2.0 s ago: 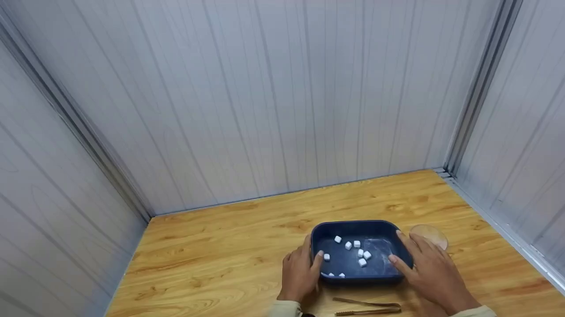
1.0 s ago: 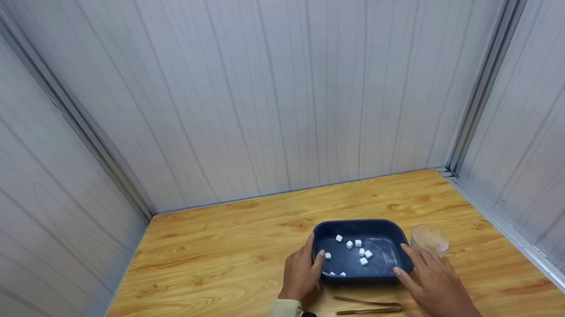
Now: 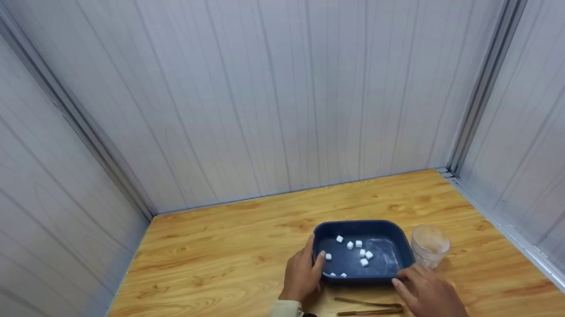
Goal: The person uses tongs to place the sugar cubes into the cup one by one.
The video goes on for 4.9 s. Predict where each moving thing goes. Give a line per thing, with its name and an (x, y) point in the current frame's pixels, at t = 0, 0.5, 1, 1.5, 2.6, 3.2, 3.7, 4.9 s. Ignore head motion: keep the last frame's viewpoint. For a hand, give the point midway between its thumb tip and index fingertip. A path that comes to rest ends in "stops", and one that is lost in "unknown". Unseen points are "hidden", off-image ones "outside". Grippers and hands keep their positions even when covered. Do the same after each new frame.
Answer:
metal tongs: (371, 308) (371, 308) (371, 308) (371, 308) (362, 309) (361, 311) (361, 312) (368, 292)
right hand: (392, 279) (383, 292) (378, 300) (374, 308) (369, 311) (372, 311) (372, 314) (379, 294)

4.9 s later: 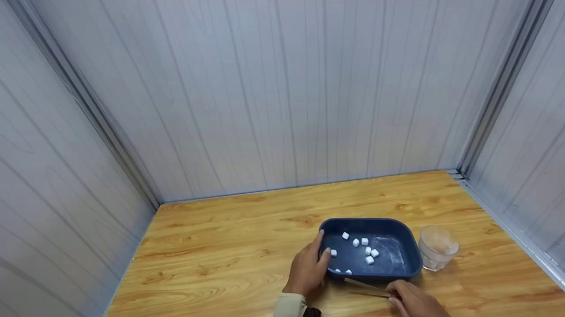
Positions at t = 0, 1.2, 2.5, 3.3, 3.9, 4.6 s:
metal tongs: (374, 290) (390, 268) (394, 264) stops
right hand: (385, 293) (398, 278) (399, 269) (395, 266) stops

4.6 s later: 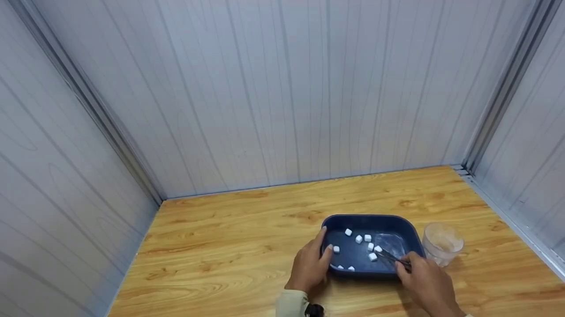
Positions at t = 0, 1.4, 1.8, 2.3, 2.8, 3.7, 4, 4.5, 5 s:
metal tongs: (395, 259) (399, 260) (403, 258) (408, 255) (416, 252) (429, 247) (433, 246) (443, 243) (451, 244)
white sugar cube: (378, 249) (381, 248) (385, 245) (389, 242) (396, 238) (409, 231) (412, 229) (421, 225) (430, 225)
right hand: (397, 263) (403, 262) (408, 261) (413, 259) (422, 256) (436, 252) (440, 252) (450, 249) (460, 251)

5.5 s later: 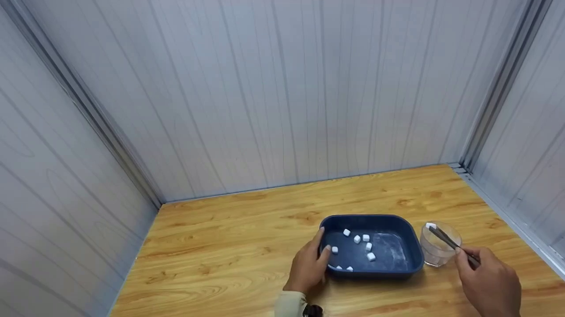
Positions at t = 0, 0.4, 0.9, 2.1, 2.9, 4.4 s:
white sugar cube: (431, 226) (433, 229) (432, 231) (430, 249) hidden hidden

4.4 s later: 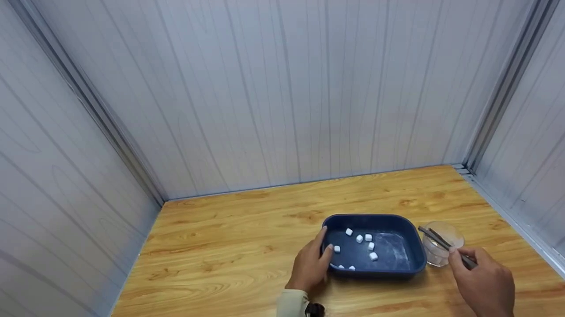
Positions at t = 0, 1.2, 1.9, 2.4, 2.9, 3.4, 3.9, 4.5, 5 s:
metal tongs: (444, 244) (412, 252) (398, 257) (392, 260) stops
right hand: (453, 250) (420, 256) (404, 260) (397, 262) stops

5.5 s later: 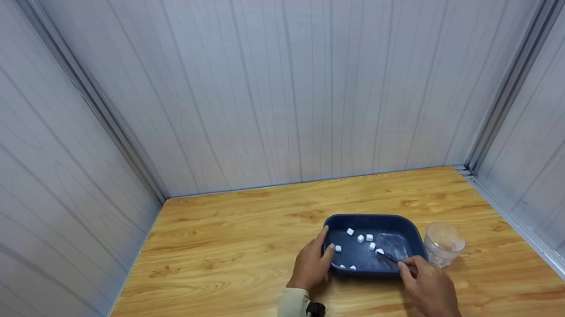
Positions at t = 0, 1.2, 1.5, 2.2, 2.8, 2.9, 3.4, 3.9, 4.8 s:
metal tongs: (396, 261) (412, 253) (416, 251) (432, 246) (439, 245) (441, 246) (451, 244) stops
white sugar cube: (380, 252) (394, 240) (398, 237) (411, 231) (417, 229) (419, 229) (430, 227) (434, 232) (431, 236)
right hand: (399, 262) (418, 256) (422, 254) (437, 250) (444, 249) (446, 249) (458, 249) (460, 252) (455, 248)

